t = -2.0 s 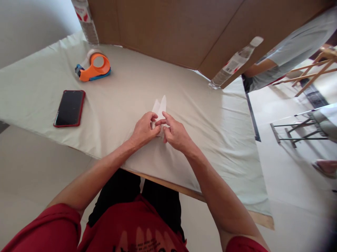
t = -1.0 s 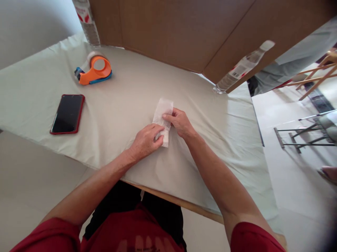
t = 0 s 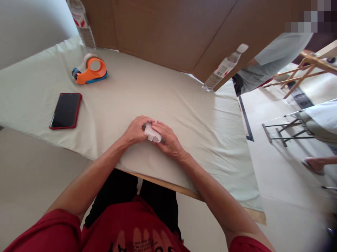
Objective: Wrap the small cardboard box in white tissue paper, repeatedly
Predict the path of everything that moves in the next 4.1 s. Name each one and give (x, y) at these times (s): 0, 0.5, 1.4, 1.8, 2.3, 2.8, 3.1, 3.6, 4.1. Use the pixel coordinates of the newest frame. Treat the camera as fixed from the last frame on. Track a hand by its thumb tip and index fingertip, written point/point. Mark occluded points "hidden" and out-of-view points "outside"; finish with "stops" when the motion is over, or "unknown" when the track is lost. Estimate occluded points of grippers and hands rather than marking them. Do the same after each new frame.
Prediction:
left hand: (150, 131)/(154, 123) (155, 132)/(158, 123) (154, 130)/(153, 117) (152, 130)/(152, 117) (152, 129)/(153, 117) (152, 128)/(154, 129) (152, 128)/(154, 129) (148, 121)/(149, 122) (142, 122)/(147, 123)
right hand: (152, 141)/(149, 128) (158, 125)/(155, 127) (155, 132)/(156, 118) (156, 130)/(157, 119) (157, 121)/(156, 124) (157, 127)/(154, 130) (154, 138)/(152, 133) (166, 131)/(166, 122) (152, 142)/(156, 122)

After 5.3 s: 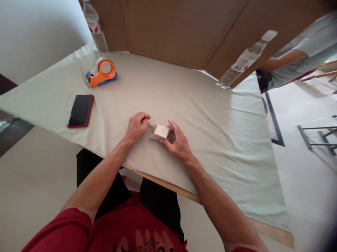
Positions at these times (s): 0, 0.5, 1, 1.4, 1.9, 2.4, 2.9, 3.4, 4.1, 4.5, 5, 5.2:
white tissue paper: (161, 132) (163, 128) (162, 130) (161, 129) (161, 126) (161, 123) (159, 125) (160, 118) (156, 116) (157, 120) (156, 129) (156, 129)
small cardboard box: (161, 132) (162, 128) (161, 129) (160, 129) (160, 127) (155, 131) stops
left hand: (145, 121)/(150, 119) (157, 131)/(160, 115) (158, 135)/(161, 115) (158, 135)/(162, 115) (156, 134)/(161, 111) (158, 126)/(156, 109) (155, 121)/(158, 116) (149, 116)/(149, 112) (140, 113)/(139, 114) (138, 114)/(137, 106) (141, 120)/(146, 124) (140, 132)/(142, 126)
right hand: (160, 140)/(166, 120) (161, 136)/(169, 120) (164, 137)/(169, 120) (167, 128)/(164, 128) (167, 117)/(166, 119) (167, 103)/(166, 107) (164, 109)/(169, 117) (172, 112)/(172, 117) (175, 111)/(178, 114) (177, 112)/(178, 109) (164, 156)/(158, 151) (166, 140)/(162, 136)

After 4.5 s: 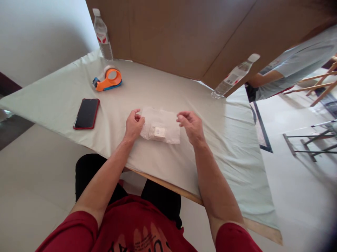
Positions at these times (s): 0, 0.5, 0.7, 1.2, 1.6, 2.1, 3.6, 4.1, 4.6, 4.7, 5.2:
white tissue paper: (160, 125) (161, 132) stops
small cardboard box: (159, 133) (159, 133) (159, 133) (202, 131) (203, 135) (203, 135) (203, 135) (202, 133) (158, 136) stops
left hand: (142, 118)/(141, 111) (147, 124)/(150, 128) (144, 135)/(146, 130) (155, 151)/(157, 133) (155, 151)/(157, 136) (157, 139)/(153, 124) (159, 133)/(157, 121) (144, 140)/(148, 133) (145, 145)/(147, 137) (145, 145)/(147, 137) (145, 151)/(152, 144)
right hand: (179, 117)/(179, 115) (167, 158)/(161, 153) (169, 143)/(165, 139) (197, 134)/(202, 126) (183, 137)/(180, 128) (161, 131)/(161, 122) (134, 143)/(134, 143) (196, 135)/(201, 129) (156, 141)/(156, 129) stops

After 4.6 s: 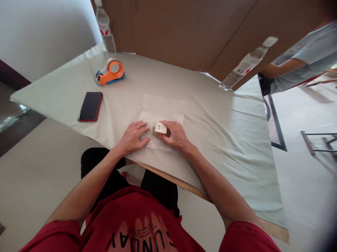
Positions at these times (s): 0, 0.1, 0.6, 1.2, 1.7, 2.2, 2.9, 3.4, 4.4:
white tissue paper: (162, 119) (162, 119) (162, 119) (166, 132) (166, 126) (165, 127) (165, 117) (160, 117) (168, 117)
left hand: (147, 138)/(149, 130) (147, 138)/(149, 130) (147, 143)/(154, 137) (156, 131)/(155, 133) (159, 128)/(155, 129) (159, 128)/(155, 129) (156, 126)/(154, 124) (146, 126)/(144, 121) (152, 125)/(150, 124)
right hand: (158, 134)/(158, 122) (159, 135)/(159, 121) (160, 134)/(160, 122) (168, 122)/(163, 110) (166, 127)/(166, 129) (165, 126)/(165, 127) (159, 132)/(158, 133) (156, 133)/(156, 131) (153, 133)/(152, 119)

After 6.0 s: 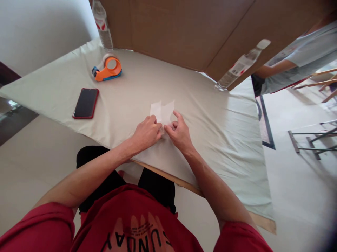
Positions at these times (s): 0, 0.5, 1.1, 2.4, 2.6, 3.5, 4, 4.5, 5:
left hand: (157, 130)/(157, 131) (157, 131)/(160, 131) (157, 130)/(160, 126) (158, 130)/(163, 115) (158, 131)/(162, 115) (159, 130)/(162, 128) stops
right hand: (166, 126)/(173, 111) (166, 124)/(171, 112) (166, 126)/(168, 115) (165, 136)/(167, 119) (166, 135)/(167, 120) (173, 123)/(172, 112) (161, 117)/(164, 117) (161, 113)/(166, 116) (161, 112)/(161, 112)

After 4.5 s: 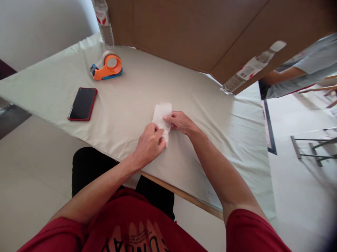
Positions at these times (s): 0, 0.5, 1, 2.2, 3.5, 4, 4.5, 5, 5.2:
white tissue paper: (162, 121) (162, 120) (163, 121) (162, 133) (162, 134) (162, 134) (162, 133) (161, 134) (160, 135)
left hand: (159, 137)/(163, 134) (158, 136)/(163, 133) (158, 136)/(162, 130) (155, 137)/(157, 129) (162, 134)/(157, 113) (162, 134)/(160, 113) (163, 131)/(162, 120) (160, 127)/(163, 126) (158, 126)/(162, 126)
right hand: (161, 118)/(167, 121) (162, 116)/(162, 116) (161, 120)/(158, 117) (163, 136)/(160, 131) (166, 126)/(166, 128) (164, 122)/(163, 122) (166, 121)/(166, 125) (164, 131)/(160, 130) (160, 137)/(158, 129)

